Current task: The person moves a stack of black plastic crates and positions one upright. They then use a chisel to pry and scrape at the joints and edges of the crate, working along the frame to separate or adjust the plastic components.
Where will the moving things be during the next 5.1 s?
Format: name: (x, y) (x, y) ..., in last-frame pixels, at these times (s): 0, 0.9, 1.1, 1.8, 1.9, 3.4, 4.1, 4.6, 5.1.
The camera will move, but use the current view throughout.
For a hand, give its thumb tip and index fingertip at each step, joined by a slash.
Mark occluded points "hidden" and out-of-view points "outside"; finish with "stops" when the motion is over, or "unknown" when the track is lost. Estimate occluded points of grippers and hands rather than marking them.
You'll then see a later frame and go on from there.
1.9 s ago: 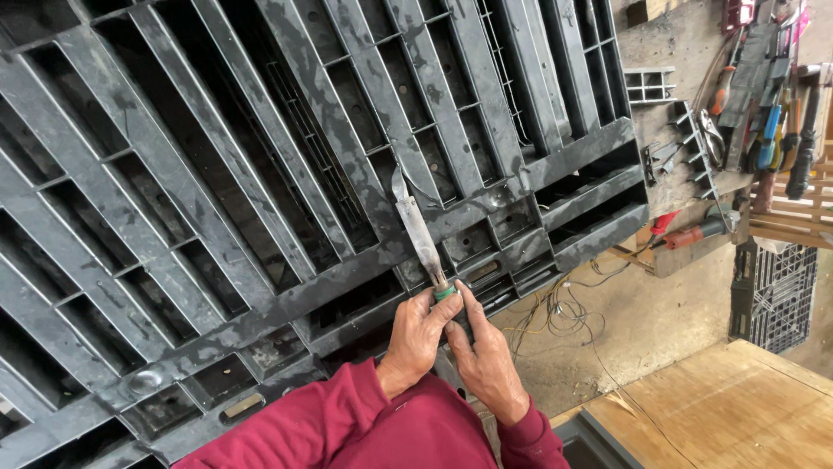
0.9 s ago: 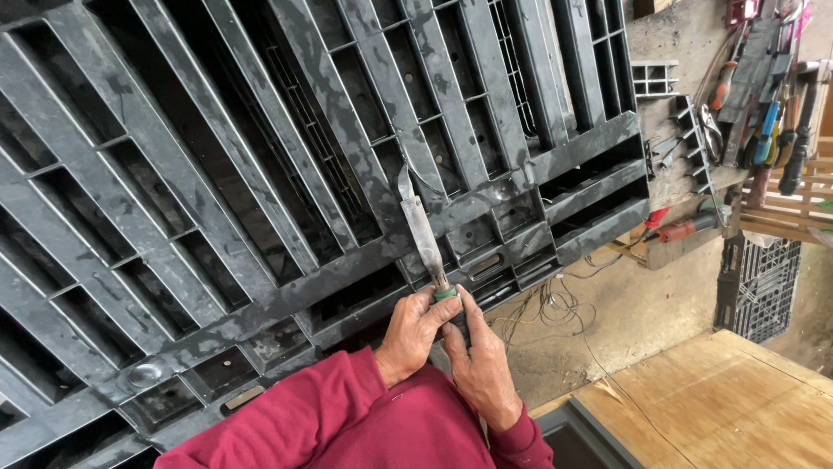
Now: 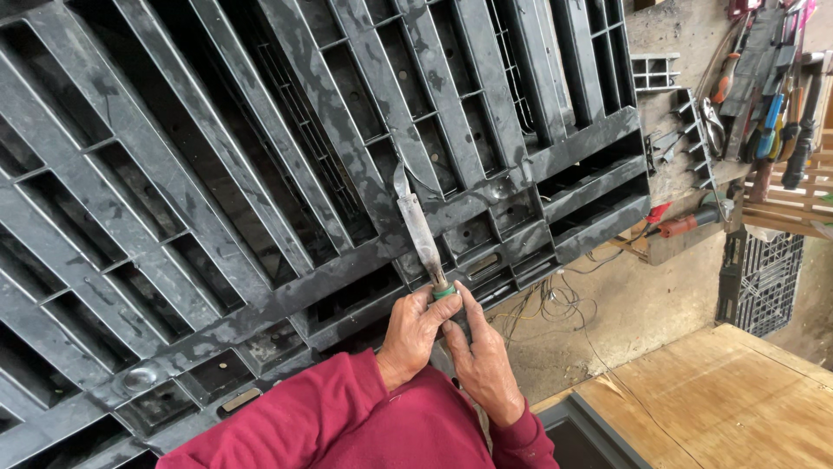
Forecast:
left hand: (457, 297)/(457, 306) (455, 295)/(458, 297) (456, 295)/(460, 298) (463, 290)/(467, 292) (466, 288)/(469, 290) (483, 277)/(485, 278) stops
right hand: (448, 325)/(459, 282) (450, 317)/(457, 277) (451, 318)/(458, 278) (465, 313)/(458, 279) (467, 309)/(458, 275) (487, 295)/(471, 265) stops

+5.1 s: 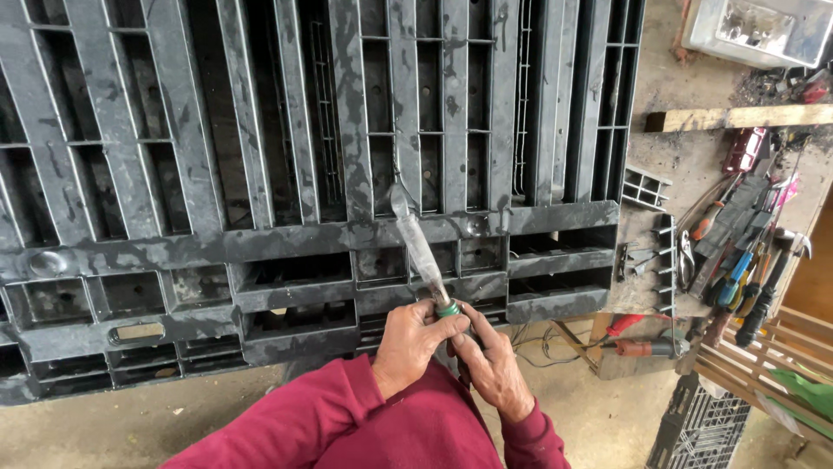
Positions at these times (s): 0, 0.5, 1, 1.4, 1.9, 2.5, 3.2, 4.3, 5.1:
metal soldering iron with green handle and chisel tip: (428, 272) (430, 272) (431, 273) (429, 275) (427, 281) (423, 294) (414, 292) (406, 287) (402, 290)
left hand: (462, 320)/(461, 319) (461, 318)/(461, 320) (460, 320)/(460, 325) (459, 321)/(460, 322) (395, 292)/(387, 278) (372, 250)/(360, 217) (371, 247)/(357, 213) (388, 181)/(396, 153) (387, 186)/(391, 143)
right hand: (458, 335)/(455, 304) (462, 333)/(455, 304) (460, 337)/(453, 304) (455, 341)/(461, 302) (450, 339)/(455, 307) (441, 353)/(447, 324) (431, 352)/(437, 325) (416, 346)/(425, 320) (412, 350)/(418, 328)

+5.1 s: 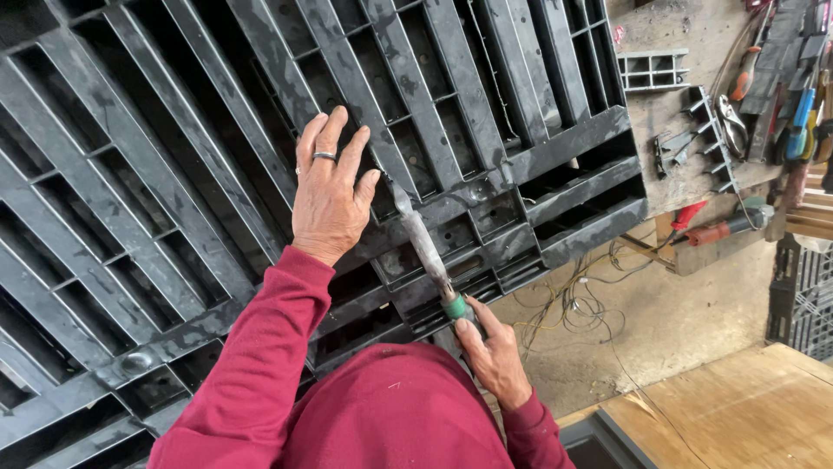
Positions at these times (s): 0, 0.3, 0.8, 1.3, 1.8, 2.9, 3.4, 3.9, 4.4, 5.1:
metal soldering iron with green handle and chisel tip: (435, 267) (437, 268) (447, 261) (490, 223) (503, 211) (518, 215) (517, 216) (521, 209) (519, 199) (540, 183)
left hand: (378, 176)/(365, 134) (374, 175)/(359, 133) (375, 176)/(362, 135) (391, 175)/(382, 146) (413, 180)/(390, 146) (413, 173)/(397, 146) (413, 173)/(396, 145) (413, 170)/(397, 142) (413, 173)/(390, 141) (458, 186)/(411, 160)
right hand: (460, 321)/(463, 297) (464, 323)/(465, 299) (479, 310)/(479, 283) (532, 268)/(527, 236) (552, 251)/(550, 221) (568, 254)/(560, 235) (562, 254)/(556, 235) (572, 243)/(567, 222) (578, 226)/(569, 203) (607, 205)/(585, 194)

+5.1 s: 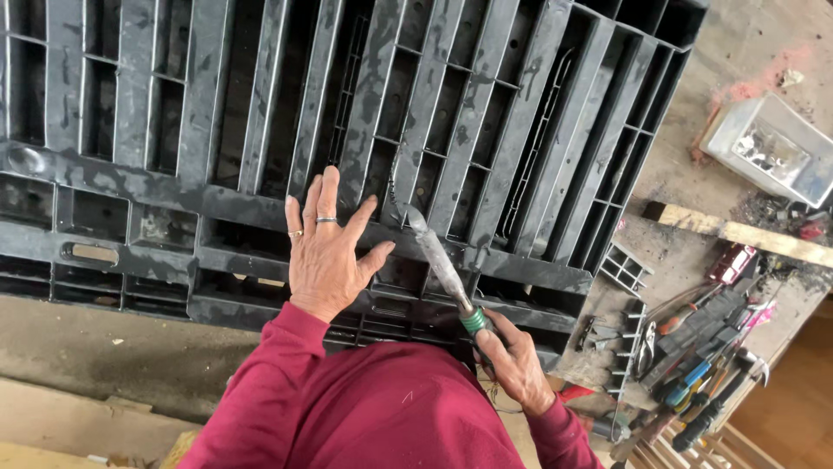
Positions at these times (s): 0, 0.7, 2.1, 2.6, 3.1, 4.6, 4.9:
metal soldering iron with green handle and chisel tip: (452, 281) (450, 283) (428, 280) (442, 281) (440, 278) (460, 280) (474, 284)
left hand: (391, 245)/(371, 199) (395, 245)/(373, 202) (384, 230)/(375, 192) (398, 254)/(365, 194) (396, 252)/(368, 193) (401, 259)/(376, 208) (400, 262)/(377, 212)
right hand: (482, 332)/(475, 312) (481, 332)/(471, 312) (446, 330)/(456, 308) (461, 337)/(458, 317) (462, 333)/(456, 313) (495, 330)/(494, 306) (505, 333)/(497, 312)

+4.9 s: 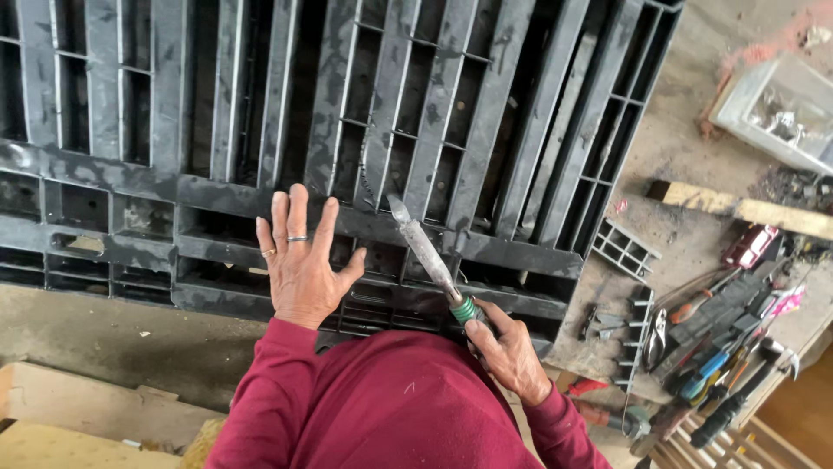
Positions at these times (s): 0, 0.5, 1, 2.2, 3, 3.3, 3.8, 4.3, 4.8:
metal soldering iron with green handle and chisel tip: (441, 274) (440, 277) (439, 273) (453, 252) (472, 252) stops
left hand: (361, 252)/(334, 200) (368, 253)/(339, 201) (369, 250)/(341, 198) (363, 249)/(333, 203) (497, 284)/(508, 290) (496, 281)/(506, 288) (501, 283)/(509, 289) (503, 282)/(510, 286) (504, 282)/(505, 283)
right hand: (471, 323)/(466, 303) (471, 325)/(466, 304) (471, 320)/(465, 304) (508, 292)/(505, 268) (511, 291)/(506, 270) (511, 288)/(508, 270) (518, 287)/(511, 274) stops

